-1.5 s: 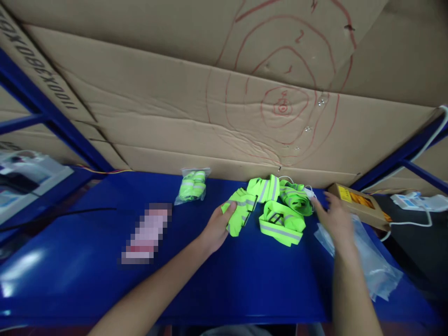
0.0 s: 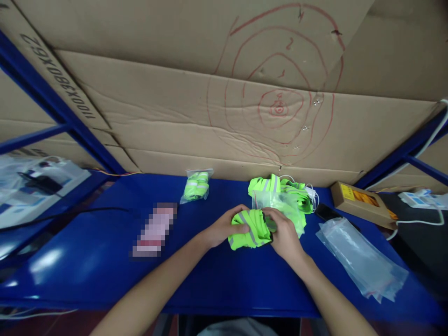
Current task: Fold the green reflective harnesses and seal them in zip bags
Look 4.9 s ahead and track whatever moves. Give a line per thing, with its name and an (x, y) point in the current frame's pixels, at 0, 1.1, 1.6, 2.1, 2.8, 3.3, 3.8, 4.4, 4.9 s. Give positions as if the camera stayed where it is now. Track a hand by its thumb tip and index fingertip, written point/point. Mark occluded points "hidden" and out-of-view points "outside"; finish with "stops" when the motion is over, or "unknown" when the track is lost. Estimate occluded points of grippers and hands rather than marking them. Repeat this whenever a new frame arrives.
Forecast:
green reflective harness: (250, 230) (243, 212) (243, 212) (240, 212) (257, 209) (248, 218) (253, 211) (257, 213) (250, 215)
clear zip bag: (274, 209) (261, 196) (261, 197) (257, 206) (271, 193) (255, 194) (247, 195) (249, 195) (238, 202)
left hand: (250, 231)/(249, 217) (247, 208)/(233, 206) (245, 208)/(233, 208) (243, 207)/(231, 208) (245, 213)/(249, 208) (236, 200)/(238, 197) (243, 210)/(247, 205) (252, 216)/(253, 207) (257, 221)/(256, 213)
right hand: (267, 229)/(258, 216) (267, 216)/(263, 213) (264, 215)/(263, 217) (249, 223)/(248, 229) (249, 220)/(254, 206) (245, 225)/(246, 218) (251, 218)/(252, 208) (255, 219)/(261, 208) (251, 223)/(260, 216)

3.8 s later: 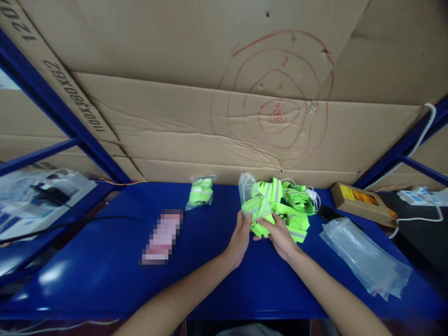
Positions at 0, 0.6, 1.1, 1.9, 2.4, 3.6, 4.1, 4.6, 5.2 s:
green reflective harness: (258, 214) (262, 215) (255, 217) (248, 212) (260, 224) (246, 242) (236, 248) stops
clear zip bag: (251, 198) (253, 198) (243, 205) (246, 212) (260, 225) (246, 236) (237, 242) stops
left hand: (248, 213)/(251, 208) (257, 218)/(258, 209) (262, 223)/(260, 216) (269, 231)/(269, 225) (267, 250)/(254, 210) (239, 207)/(247, 207) (239, 206)/(245, 212) stops
right hand: (256, 220)/(257, 211) (260, 221)/(265, 210) (257, 226)/(264, 218) (259, 224)/(269, 211) (265, 216)/(267, 217) (269, 220)/(270, 218) (259, 231)/(253, 223) (258, 229)/(253, 225) (257, 230)/(252, 227)

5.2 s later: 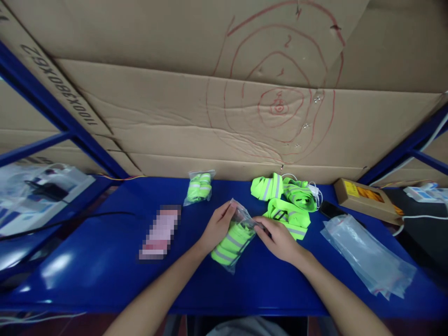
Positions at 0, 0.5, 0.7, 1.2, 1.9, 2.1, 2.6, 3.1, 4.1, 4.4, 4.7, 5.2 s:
green reflective harness: (232, 244) (232, 245) (234, 241) (236, 238) (238, 239) (238, 240) (240, 245) (241, 250) (245, 257) (245, 260) (246, 261) (246, 264)
clear zip bag: (234, 238) (234, 239) (235, 235) (238, 231) (239, 232) (239, 234) (241, 239) (242, 244) (244, 253) (245, 256) (244, 258) (245, 261)
left hand: (237, 204)/(242, 211) (237, 204)/(242, 212) (235, 202)/(241, 207) (231, 198)/(238, 201) (232, 200)/(240, 202) (234, 201)/(242, 204) (238, 206)/(246, 209) (242, 209)/(251, 213) (249, 217)/(258, 216) (251, 219)/(261, 216) (252, 222)/(260, 216) (252, 223)/(254, 226)
right hand: (256, 228)/(250, 225) (255, 228)/(251, 224) (259, 221)/(258, 216) (262, 217)/(262, 221) (264, 215)/(266, 223) (264, 216)/(266, 223) (263, 221)/(265, 225) (261, 224)/(264, 228) (259, 228)/(262, 229) stops

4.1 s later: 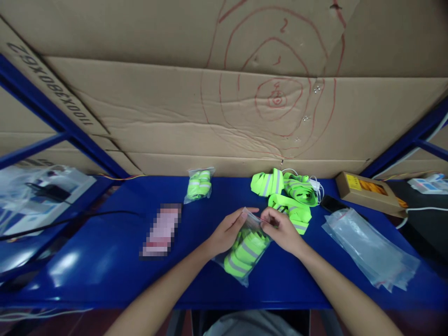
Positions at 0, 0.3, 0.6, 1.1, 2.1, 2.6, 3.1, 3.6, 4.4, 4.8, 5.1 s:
green reflective harness: (246, 253) (246, 255) (247, 257) (247, 260) (246, 261) (247, 261) (246, 261) (245, 228) (226, 186) stops
clear zip bag: (245, 249) (246, 251) (245, 253) (246, 257) (245, 258) (245, 258) (245, 258) (246, 222) (226, 186) stops
left hand: (248, 213)/(258, 212) (250, 215)/(261, 212) (252, 218)/(260, 212) (252, 219)/(254, 223) (253, 221)/(253, 224) (252, 222)/(252, 225) (251, 220)/(251, 224) (241, 209)/(233, 189) (246, 219)/(251, 206) (247, 222)/(255, 213) (244, 215)/(239, 195)
right hand: (260, 224)/(263, 225) (260, 224)/(263, 226) (260, 225)/(264, 227) (260, 226)/(261, 228) (256, 224)/(256, 225) (256, 226)/(257, 228) (256, 225)/(256, 228) (266, 209)/(264, 212) (264, 197)/(260, 185) (267, 183)/(264, 172) (276, 179)/(269, 179)

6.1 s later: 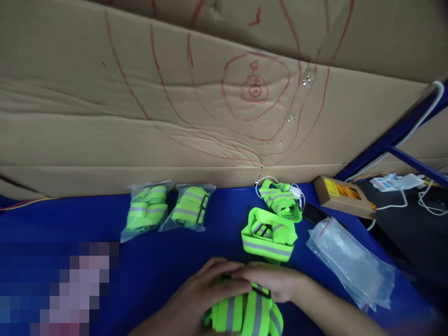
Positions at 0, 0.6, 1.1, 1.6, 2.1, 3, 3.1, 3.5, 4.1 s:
green reflective harness: (245, 310) (221, 263) (218, 275) (226, 283) (226, 285) (230, 280) (232, 281) (219, 284) (229, 307)
left hand: (230, 328)/(252, 291) (220, 244)/(216, 243) (222, 272)/(224, 233) (236, 302)/(227, 237) (229, 274)/(221, 267) (218, 272)/(226, 258) (220, 278)/(228, 261) (217, 253)/(217, 244) (227, 281)/(233, 264)

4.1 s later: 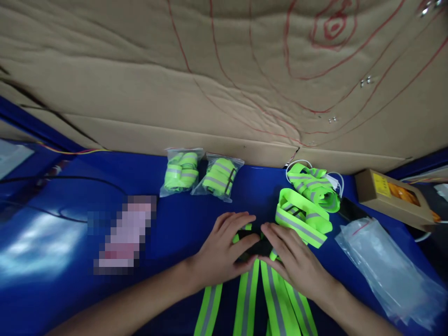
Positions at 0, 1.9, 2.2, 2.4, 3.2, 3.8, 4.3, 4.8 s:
green reflective harness: (255, 275) (273, 266) (271, 253) (284, 274) (260, 256) (260, 258) (273, 291) (297, 308)
left hand: (251, 251)/(259, 239) outside/(37, 161) unknown

